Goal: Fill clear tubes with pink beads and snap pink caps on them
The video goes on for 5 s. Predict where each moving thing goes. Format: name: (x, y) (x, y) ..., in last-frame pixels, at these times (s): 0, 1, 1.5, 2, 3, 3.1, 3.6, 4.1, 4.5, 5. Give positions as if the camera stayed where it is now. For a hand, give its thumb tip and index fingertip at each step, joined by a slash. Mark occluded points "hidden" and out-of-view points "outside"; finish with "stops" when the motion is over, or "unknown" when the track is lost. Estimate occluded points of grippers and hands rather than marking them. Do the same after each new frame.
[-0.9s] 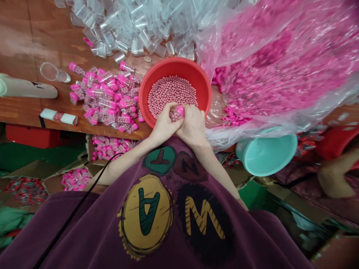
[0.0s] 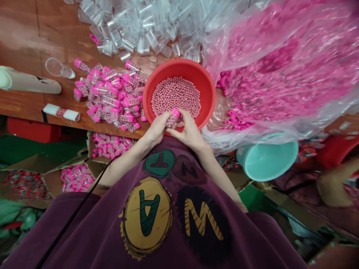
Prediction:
clear plastic tube: hidden (169, 113) (170, 111) (167, 96) (179, 111) (182, 114) (190, 122) (194, 123) (193, 116) (204, 119)
pink cap: hidden hidden hidden hidden hidden hidden hidden (232, 117) (221, 112) (209, 110)
right hand: (169, 127)/(174, 110) (169, 115)/(168, 111) (170, 113)/(169, 106) (168, 99)/(164, 97) (185, 109)/(182, 98) (189, 108)/(188, 95) (209, 117)/(207, 104) (230, 120)/(230, 116) (223, 113)/(220, 113) (217, 113)/(209, 108)

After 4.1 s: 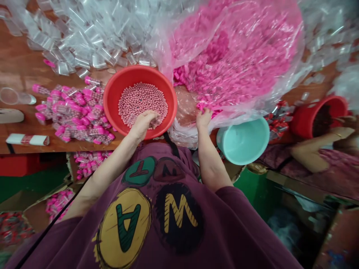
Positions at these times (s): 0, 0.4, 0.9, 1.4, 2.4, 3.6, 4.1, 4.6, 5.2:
clear plastic tube: (155, 120) (153, 113) (161, 114) (161, 116) (160, 124) hidden hidden hidden hidden
pink cap: (201, 109) (190, 106) (162, 104) (161, 108) (164, 116) hidden hidden hidden hidden
clear plastic tube: hidden hidden hidden hidden hidden (144, 117) (136, 113) (137, 96) (141, 98)
left hand: (156, 115)/(158, 116) (147, 105)/(155, 106) (162, 110)/(163, 107) (165, 111)/(165, 109) (165, 117)/(164, 119) unknown
right hand: (200, 112)/(200, 109) (191, 107)/(190, 107) (167, 106)/(164, 102) (165, 110)/(162, 108) (166, 112)/(159, 105) (144, 119)/(141, 111) (132, 118)/(128, 108) (140, 110)/(137, 108) (143, 104)/(141, 102)

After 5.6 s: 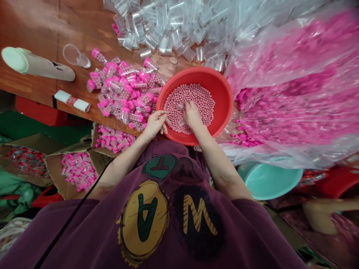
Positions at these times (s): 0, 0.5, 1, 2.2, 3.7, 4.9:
clear plastic tube: (182, 106) (176, 109) (184, 115) (189, 132) (214, 131) (208, 136)
pink cap: hidden hidden hidden hidden (229, 124) (211, 129)
left hand: (167, 114)/(169, 113) (166, 114)/(168, 113) (181, 115)/(181, 109) (189, 125)/(194, 125) (213, 128)/(213, 123) (213, 128)/(211, 128)
right hand: (187, 109)/(183, 104) (171, 114)/(168, 111) (177, 118)/(182, 108) (194, 131)/(191, 126) (229, 129)/(227, 119) (214, 134)/(209, 125)

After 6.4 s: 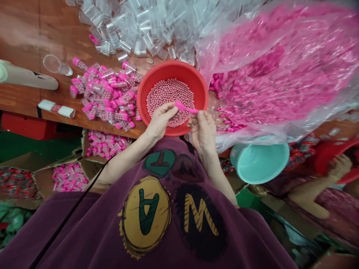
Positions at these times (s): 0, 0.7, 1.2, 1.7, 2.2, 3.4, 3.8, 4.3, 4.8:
clear plastic tube: (177, 111) (182, 119) (181, 118) (170, 122) hidden hidden hidden hidden hidden
pink cap: (181, 106) (185, 113) (183, 111) (172, 116) hidden hidden hidden hidden hidden
clear plastic tube: hidden hidden hidden hidden hidden (162, 107) (172, 109) (181, 112) (181, 116)
left hand: (180, 105)/(180, 105) (187, 111)/(186, 114) (184, 114)/(184, 116) (171, 116)/(172, 117) (148, 102)/(149, 95) (162, 109)/(164, 109) (171, 111)/(173, 114) (181, 117)/(186, 111) (184, 107)/(184, 114)
right hand: (199, 110)/(195, 111) (174, 123)/(183, 104) (171, 123)/(183, 104) (168, 130)/(177, 111) (166, 119)/(162, 114) (183, 116)/(180, 112) (199, 123)/(194, 120) (199, 119)/(194, 115) (188, 117)/(183, 109)

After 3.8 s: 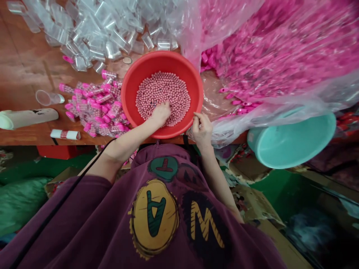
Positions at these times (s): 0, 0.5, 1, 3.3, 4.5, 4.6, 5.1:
clear plastic tube: (167, 105) (174, 109) (169, 119) (171, 119) (165, 125) (166, 126) (169, 125)
left hand: (166, 109)/(170, 110) (176, 115)/(180, 106) (169, 107)/(172, 116) (174, 113)/(172, 115) (167, 120)/(166, 122) (168, 119)/(168, 121) (173, 118)/(172, 121)
right hand: (196, 117)/(191, 114) (194, 113)/(188, 109) (177, 117)/(169, 111) unknown

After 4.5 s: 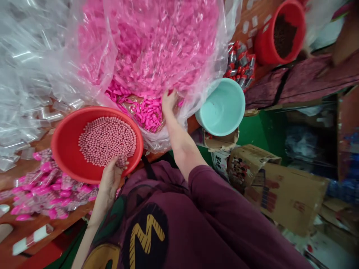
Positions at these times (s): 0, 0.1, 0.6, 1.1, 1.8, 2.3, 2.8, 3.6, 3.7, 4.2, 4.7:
clear plastic tube: (121, 161) (122, 162) (122, 161) (123, 170) (114, 169) (114, 166) (121, 161) (109, 167) (107, 168) (103, 177) (112, 176)
pink cap: hidden hidden hidden hidden hidden (154, 114) (133, 153) (108, 160) (106, 160) (102, 170) (111, 170)
left hand: (119, 157)/(121, 158) (120, 156)/(122, 157) (122, 153)/(123, 155) (122, 162)/(124, 163) (109, 161)/(113, 163) (106, 163)/(115, 159) (126, 161)/(123, 154) (105, 167)/(115, 157) (102, 172)/(114, 158) (98, 178)/(111, 167) (106, 177)/(119, 163)
right hand: (171, 91)/(176, 89) (162, 96)/(167, 93) (169, 133)/(168, 128) (172, 100)/(176, 95) (158, 139)/(157, 127) (154, 115)/(154, 112) (138, 152)/(136, 149) (113, 158)/(108, 155) (111, 160)/(106, 156) (107, 172)/(102, 168) (116, 173)/(109, 169)

